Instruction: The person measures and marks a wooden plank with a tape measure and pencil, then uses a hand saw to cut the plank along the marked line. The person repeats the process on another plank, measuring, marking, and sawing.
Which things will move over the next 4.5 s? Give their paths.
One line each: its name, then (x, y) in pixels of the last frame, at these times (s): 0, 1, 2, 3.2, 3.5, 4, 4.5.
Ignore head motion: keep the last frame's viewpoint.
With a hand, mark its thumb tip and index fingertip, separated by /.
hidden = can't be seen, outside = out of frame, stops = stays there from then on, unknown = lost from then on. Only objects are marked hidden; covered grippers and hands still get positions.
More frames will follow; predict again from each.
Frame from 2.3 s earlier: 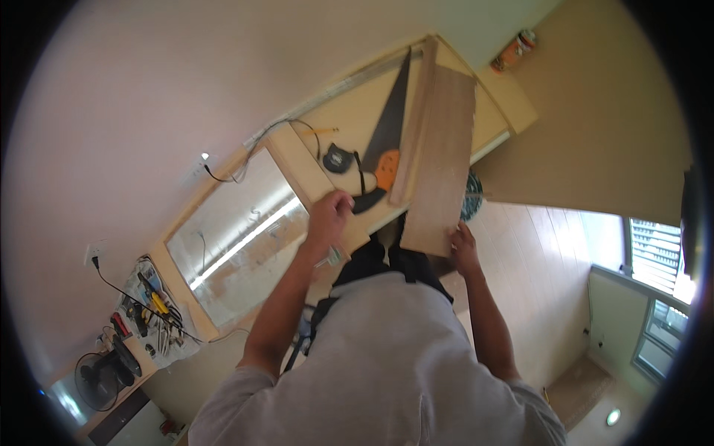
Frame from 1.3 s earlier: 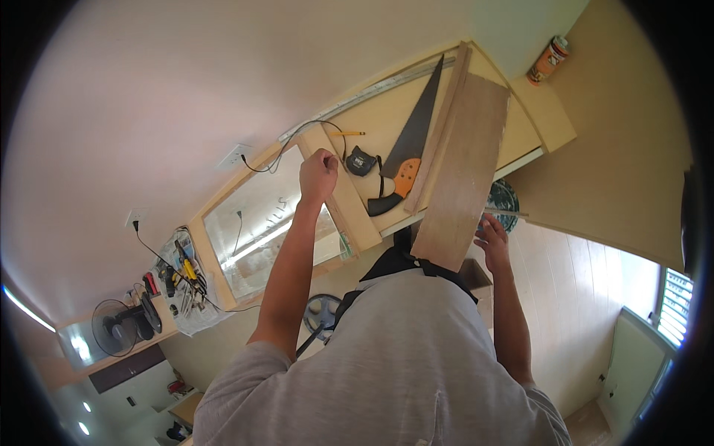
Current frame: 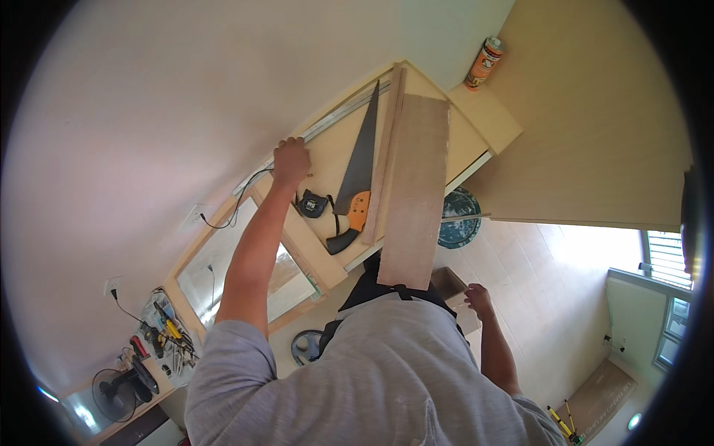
black tape measure with green blade: (312, 204) (312, 204) (321, 198) (411, 299) (431, 299) (448, 285) (452, 277)
yellow pencil: hidden (307, 163) hidden (384, 280) (363, 287) (360, 261) (364, 256)
left hand: (304, 153)/(300, 147) (301, 167)/(301, 163) (318, 202)/(314, 181) (400, 284)/(397, 286) (374, 283)/(373, 287) (377, 260)/(370, 265) (381, 255)/(375, 260)
right hand: (466, 291)/(467, 287) (468, 289)/(470, 283) (455, 240)/(454, 226) (396, 313)/(410, 286) (420, 312)/(430, 288) (436, 281)/(437, 276) (436, 272)/(431, 266)

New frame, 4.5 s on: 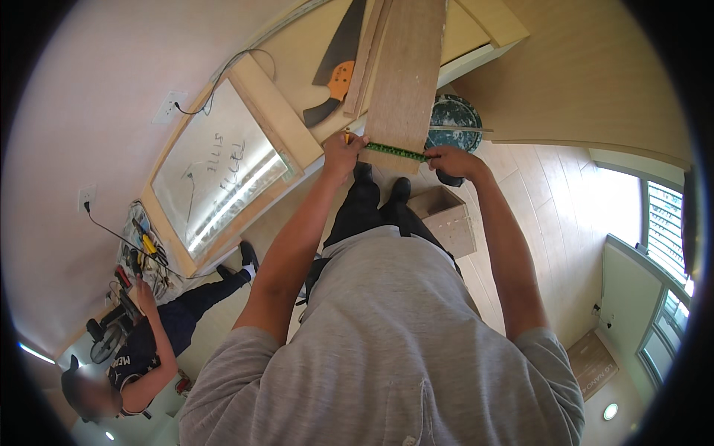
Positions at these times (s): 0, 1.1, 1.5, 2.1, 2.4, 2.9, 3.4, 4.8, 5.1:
left hand: (367, 138)/(360, 145) (364, 141)/(361, 145) (363, 140)/(362, 144) (364, 142)/(363, 145) (334, 117)/(347, 131) (365, 145)/(360, 140) stops
right hand: (430, 165)/(424, 160) (419, 155)/(431, 158) (417, 161)/(432, 171) stops

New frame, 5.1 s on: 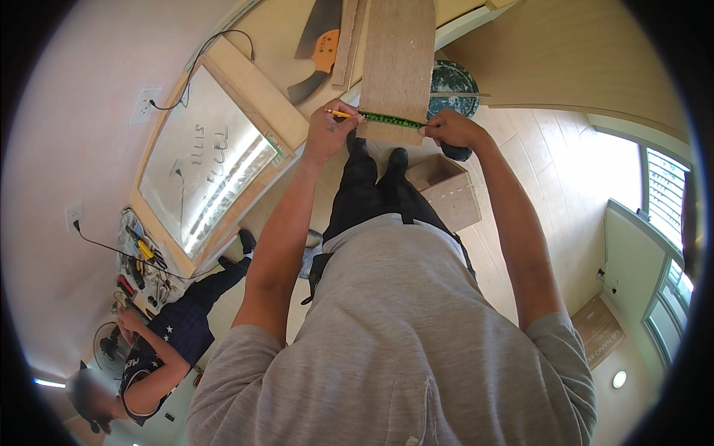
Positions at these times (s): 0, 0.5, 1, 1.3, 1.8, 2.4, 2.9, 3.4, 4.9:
wide wooden plank: (399, 45) (399, 45) (399, 45) (399, 45) (399, 45) (401, 43) (401, 74) (398, 74) (394, 85)
black tape measure with green blade: (454, 149) (455, 150) (455, 150) (455, 150) (455, 150) (463, 136) (471, 60) (466, 31) (468, 29)
yellow pencil: (341, 114) (342, 114) (343, 112) (344, 112) (326, 105) (347, 134) (340, 175) (334, 176) outside
left hand: (361, 119)/(355, 118) (361, 119)/(356, 118) (361, 118)/(356, 118) (362, 117)/(356, 117) (343, 103)/(344, 101) (366, 139)/(364, 132) (359, 180)/(354, 179) (352, 186)/(348, 183) outside
right hand: (421, 133)/(435, 141) (419, 132)/(437, 141) (420, 132)/(437, 141) (420, 132)/(437, 141) (421, 132)/(436, 141) (430, 113)/(438, 117) (441, 29)/(448, 42) (436, 9)/(440, 8) (440, 2)/(450, 14)

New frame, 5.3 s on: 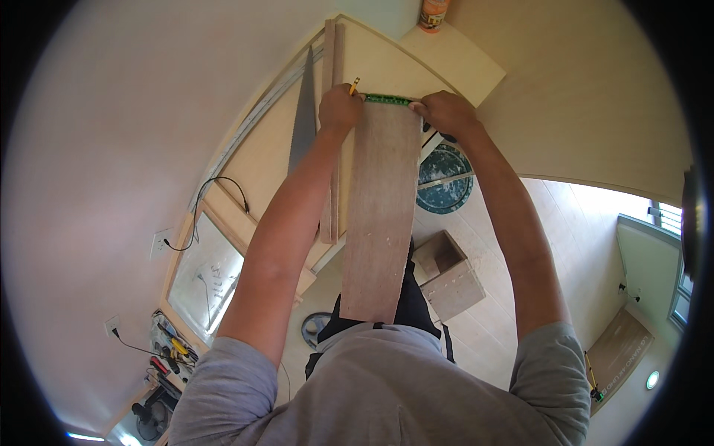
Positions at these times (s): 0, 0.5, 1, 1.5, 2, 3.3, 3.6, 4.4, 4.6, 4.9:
wide wooden plank: (383, 210) (383, 210) (383, 210) (383, 210) (383, 210) (383, 210) (388, 212) (387, 175) stops
black tape measure with green blade: (447, 133) (447, 134) (447, 136) (448, 136) (448, 136) (448, 133) (448, 132) (427, 93) (426, 88) (430, 87)
yellow pencil: (354, 86) (346, 83) (349, 86) (350, 88) (349, 89) (335, 195) (347, 284) (343, 252) (341, 248) (342, 255)
left hand: (362, 95)/(354, 98) (366, 84)/(362, 86) (363, 95)/(360, 92) (362, 97)/(360, 93) (363, 98)/(361, 94) (341, 194)/(336, 197) (356, 290)/(345, 281) (360, 253)/(348, 255) (361, 251)/(350, 256) (352, 255)/(342, 258)
right hand: (412, 105)/(427, 114) (413, 107)/(428, 115) (414, 105)/(428, 115) (413, 106)/(428, 113) (413, 105)/(428, 113) (414, 106)/(428, 114) (415, 107)/(429, 113) (414, 55)/(433, 41) (429, 81)/(445, 65) (413, 187)/(423, 167)

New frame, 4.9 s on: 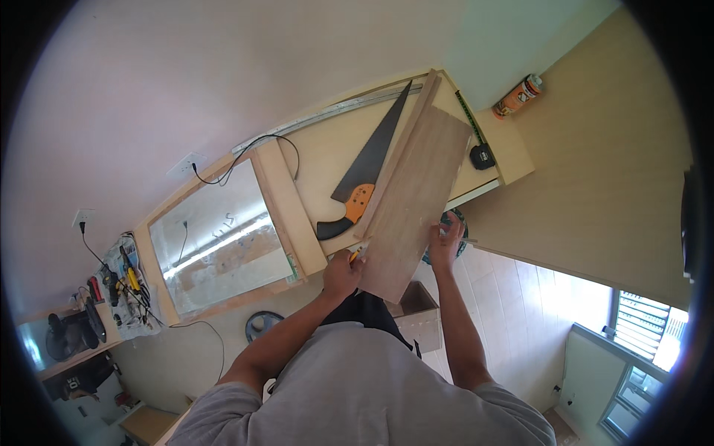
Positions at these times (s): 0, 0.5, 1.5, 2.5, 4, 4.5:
yellow pencil: (354, 256) (345, 223) (236, 395) (322, 327) (351, 296) (351, 289)
long metal straightedge: (326, 115) (326, 115) (326, 115) (316, 99) (406, 219) (411, 205)
left hand: (364, 259)/(353, 259) (348, 226)/(339, 221) (243, 416)/(300, 416) (334, 326)/(337, 330) (363, 302)/(364, 308) (367, 290)/(367, 295)
right hand: (435, 224)/(448, 213) (427, 223)/(442, 208) (435, 228)/(443, 220) (320, 87)/(315, 90) (399, 219)/(401, 224) (414, 187)/(427, 151)

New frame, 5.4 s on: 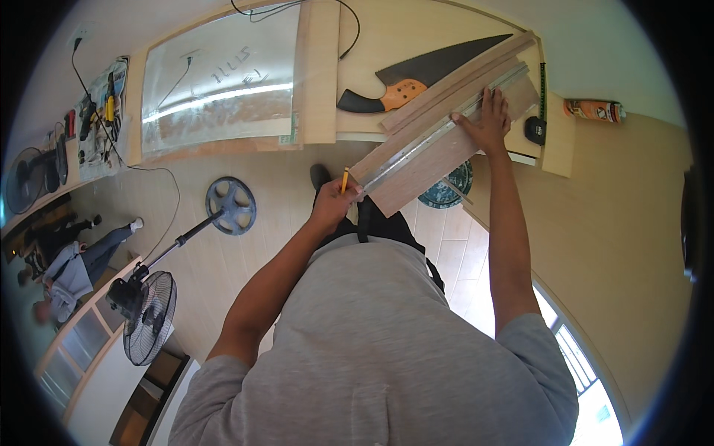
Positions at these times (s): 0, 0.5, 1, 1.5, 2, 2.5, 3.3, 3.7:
yellow pencil: (345, 181) (342, 177) (343, 176) (343, 174) (339, 174) (338, 174) (342, 173) (370, 155)
long metal straightedge: (437, 135) (428, 133) (428, 133) (452, 128) (516, 116) (519, 115) (499, 122) (408, 176)
left hand: (363, 189)/(359, 191) (358, 186)/(358, 189) (360, 183)/(357, 185) (357, 184)/(354, 186) (354, 184)/(350, 186) (354, 184)/(350, 186) (356, 186)/(354, 188) (375, 174)/(375, 170)

